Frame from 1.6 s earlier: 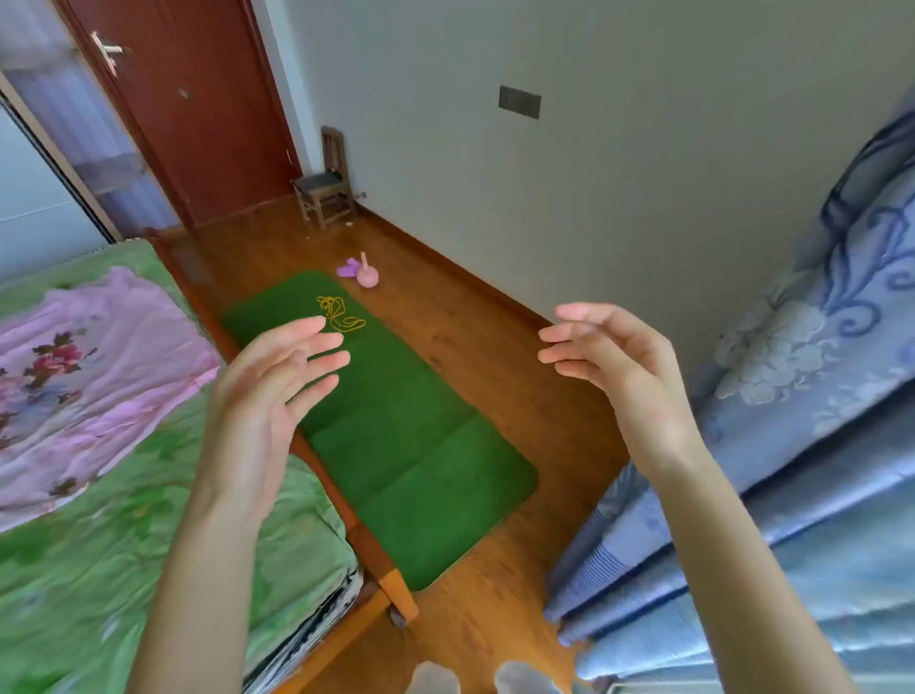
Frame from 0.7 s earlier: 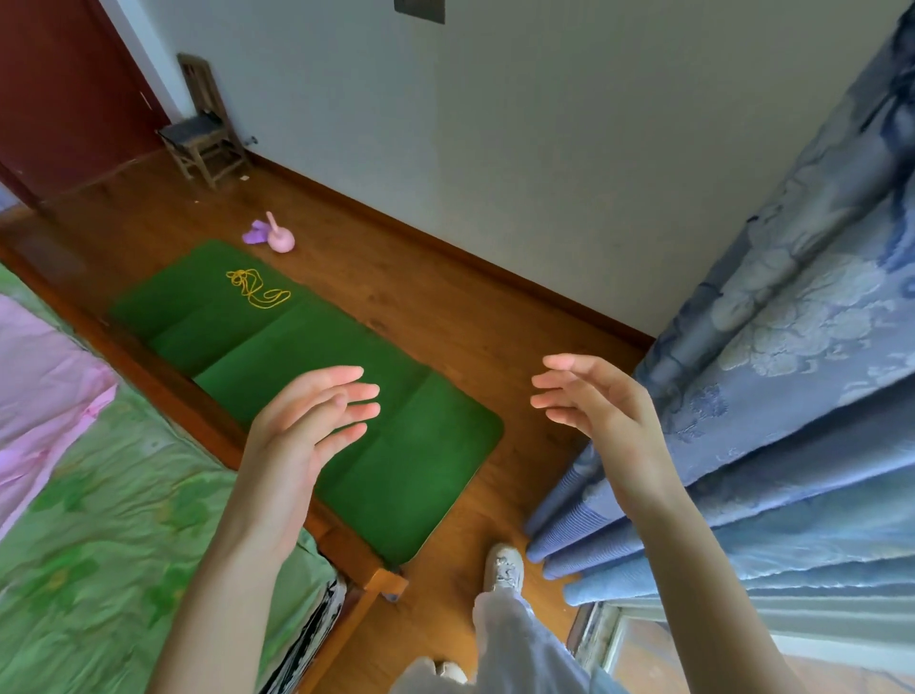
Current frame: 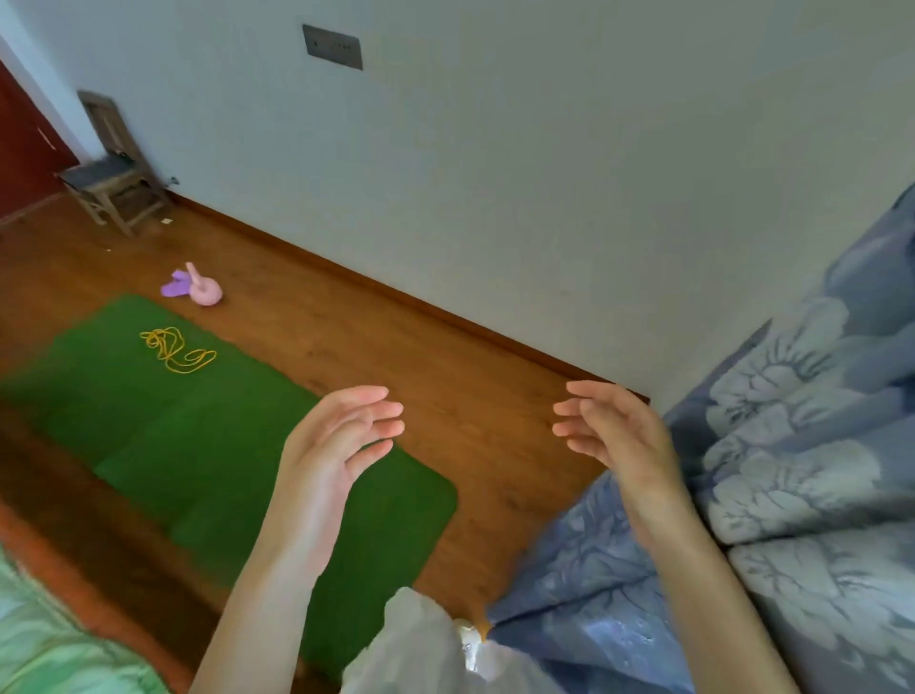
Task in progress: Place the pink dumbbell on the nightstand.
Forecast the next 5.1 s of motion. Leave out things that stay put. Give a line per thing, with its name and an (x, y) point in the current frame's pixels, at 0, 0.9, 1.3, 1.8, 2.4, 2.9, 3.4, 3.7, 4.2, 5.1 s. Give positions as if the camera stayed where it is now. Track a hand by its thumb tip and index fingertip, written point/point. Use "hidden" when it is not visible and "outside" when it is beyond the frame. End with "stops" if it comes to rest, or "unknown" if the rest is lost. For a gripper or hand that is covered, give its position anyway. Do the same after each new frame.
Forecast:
left hand: (369, 413)/(389, 389) (509, 192)/(525, 179) (497, 169)/(512, 161) (468, 133)/(479, 119) (394, 137)/(399, 128) (265, 102)/(269, 89) (206, 90)/(208, 79) (173, 73)/(175, 60) (112, 68)/(116, 58) (5, 68)/(9, 58)
right hand: (580, 401)/(563, 387) (642, 265)/(630, 254) (624, 209)/(615, 200) (576, 122)/(566, 119) (456, 109)/(448, 109) (336, 77)/(327, 78) (268, 57)/(259, 56) (232, 35)/(224, 35) (169, 32)/(163, 35) (63, 32)/(55, 33)

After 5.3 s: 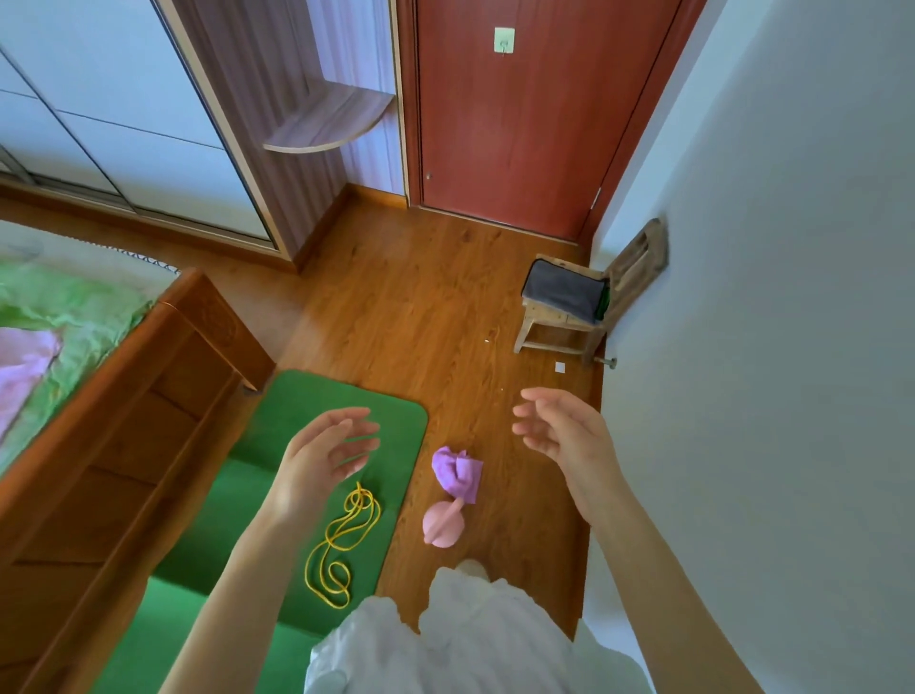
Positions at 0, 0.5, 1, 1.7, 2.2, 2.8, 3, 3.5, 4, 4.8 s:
pink kettlebell: (443, 522) (443, 522) (443, 522) (443, 522) (441, 520) (441, 522) (439, 520) (428, 500) (393, 459) (325, 423)
left hand: (348, 423)/(371, 413) (378, 378)/(392, 371) (397, 433)/(406, 428) (410, 489)/(418, 483) (434, 518)/(429, 511) (445, 529)/(442, 526) (438, 524)/(436, 517) (420, 496)/(418, 491) (389, 455)/(384, 449) (310, 403)/(291, 391)
right hand: (534, 405)/(518, 398) (516, 354)/(506, 348) (487, 402)/(483, 400) (465, 475)/(461, 471) (449, 513)/(442, 497) (442, 523)/(444, 515) (444, 517)/(444, 511) (427, 495)/(430, 490) (400, 456)/(399, 451) (311, 390)/(296, 376)

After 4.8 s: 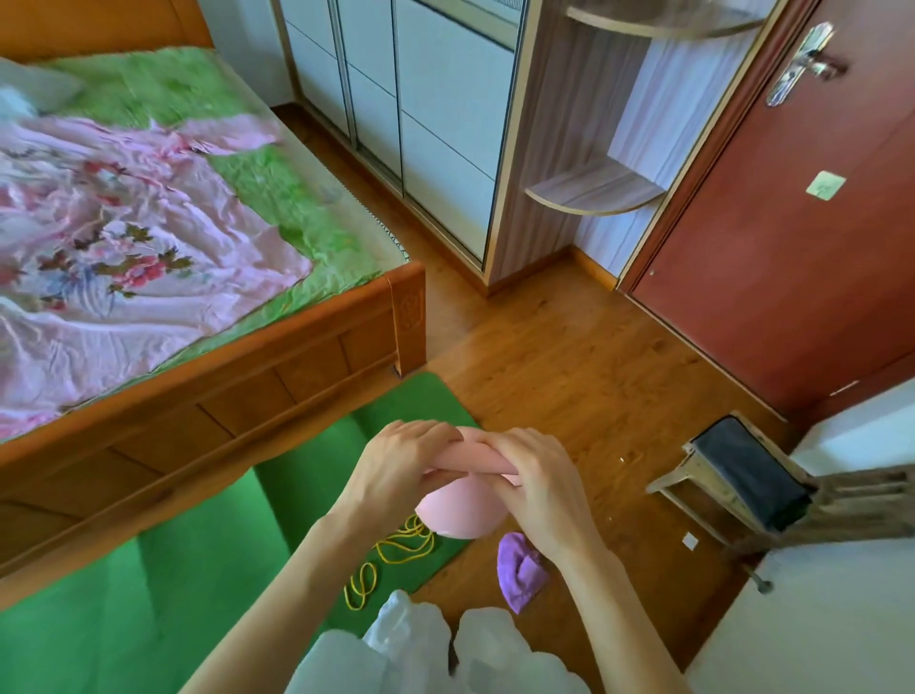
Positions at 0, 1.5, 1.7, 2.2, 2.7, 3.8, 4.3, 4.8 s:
pink kettlebell: (463, 486) outside outside outside hidden hidden hidden hidden
left hand: (469, 472)/(458, 447) outside outside outside unknown
right hand: (478, 464)/(470, 438) outside outside outside unknown

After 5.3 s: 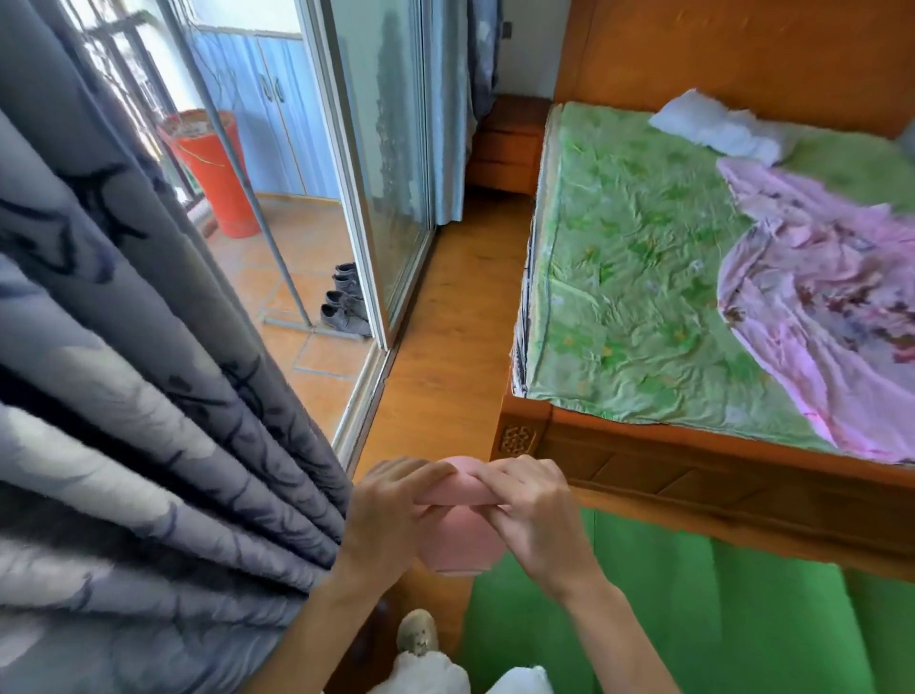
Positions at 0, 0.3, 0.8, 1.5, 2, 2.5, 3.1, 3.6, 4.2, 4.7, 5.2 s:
pink kettlebell: (459, 519) (433, 433) (418, 339) (448, 205) (465, 160) (470, 118) (504, 78) (513, 63) (521, 42) (542, 31) (542, 27)
left hand: (458, 497)/(455, 468) (428, 412)/(430, 395) (412, 322)/(414, 304) (445, 186)/(445, 183) (465, 146)/(468, 140) (472, 107)/(477, 102) (502, 70)/(505, 63) (512, 54)/(515, 53) (521, 32)/(524, 31) (539, 25)/(541, 24) (539, 22)/(542, 15)
right hand: (472, 497)/(466, 469) (447, 412)/(442, 391) (425, 322)/(420, 304) (467, 209)/(451, 182) (471, 170)/(468, 141) (480, 113)/(478, 107) (512, 70)/(508, 68) (520, 54)/(519, 52) (527, 37)/(528, 33) (546, 26)/(546, 22) (547, 27)/(545, 22)

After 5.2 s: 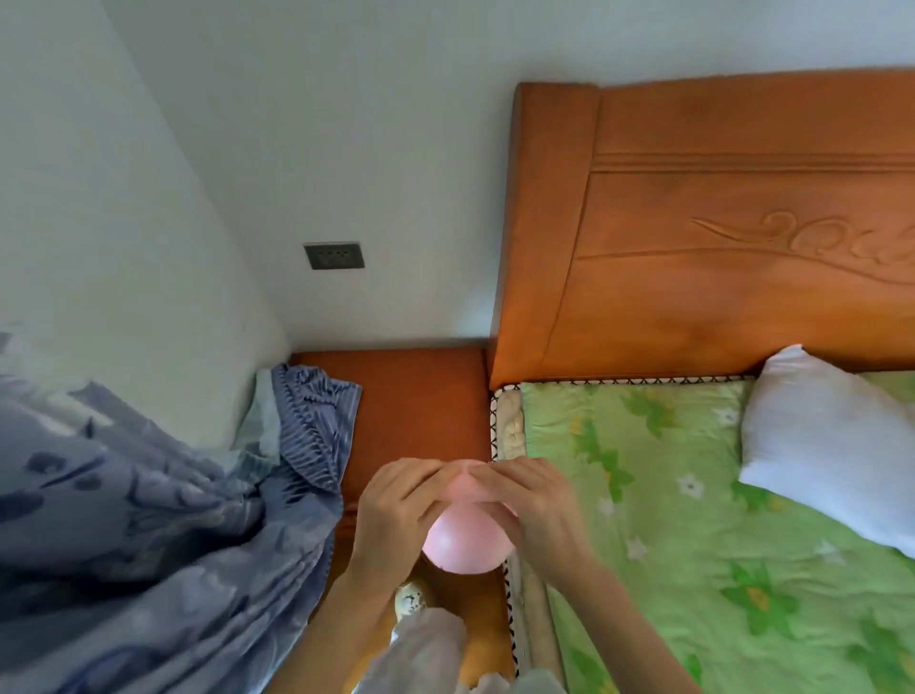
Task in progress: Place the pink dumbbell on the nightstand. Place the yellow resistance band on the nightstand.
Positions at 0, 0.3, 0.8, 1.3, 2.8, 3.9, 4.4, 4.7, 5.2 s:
pink kettlebell: (467, 522) (431, 456) (382, 404) (356, 362) (317, 354) (311, 344) stops
left hand: (448, 490)/(454, 458) (413, 426)/(416, 399) (350, 362)/(351, 344) (333, 339)/(326, 313) (290, 328)/(298, 316) (288, 325)/(291, 317) (287, 300)/(290, 293) (302, 275)/(307, 263) (352, 236)/(367, 231)
right hand: (484, 494)/(471, 468) (434, 423)/(429, 407) (374, 357)/(369, 344) (350, 328)/(341, 309) (311, 333)/(304, 320) (314, 325)/(306, 312) (329, 262)/(321, 255) (386, 235)/(375, 226) (498, 236)/(487, 227)

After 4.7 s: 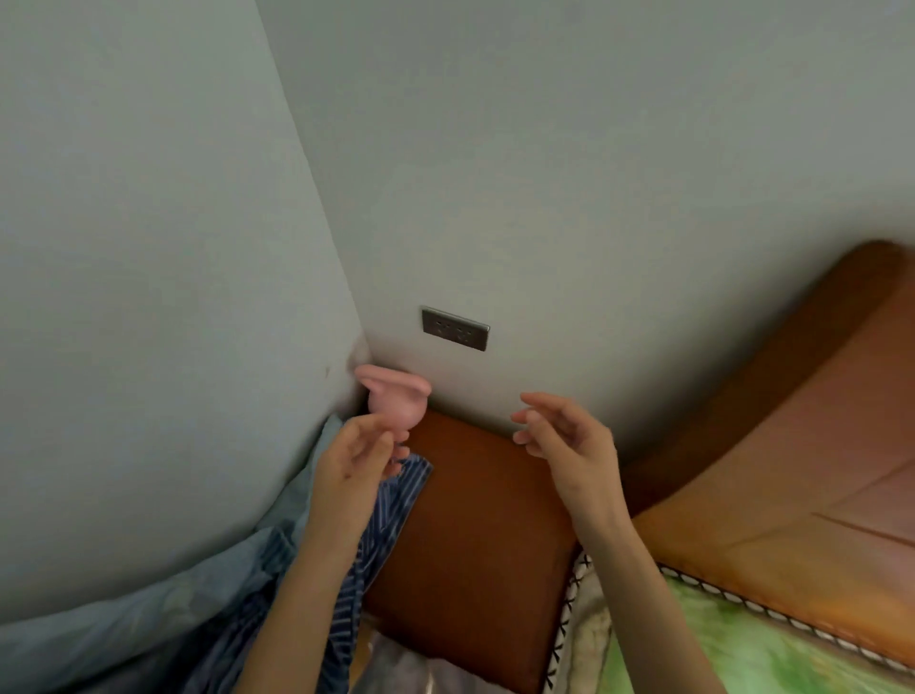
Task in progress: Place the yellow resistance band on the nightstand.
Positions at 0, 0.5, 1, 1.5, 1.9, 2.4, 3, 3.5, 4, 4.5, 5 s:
left hand: (390, 435)/(402, 423) (477, 445)/(504, 448) (609, 676)/outside outside unknown
right hand: (529, 415)/(518, 398) (738, 558)/(725, 534) outside unknown

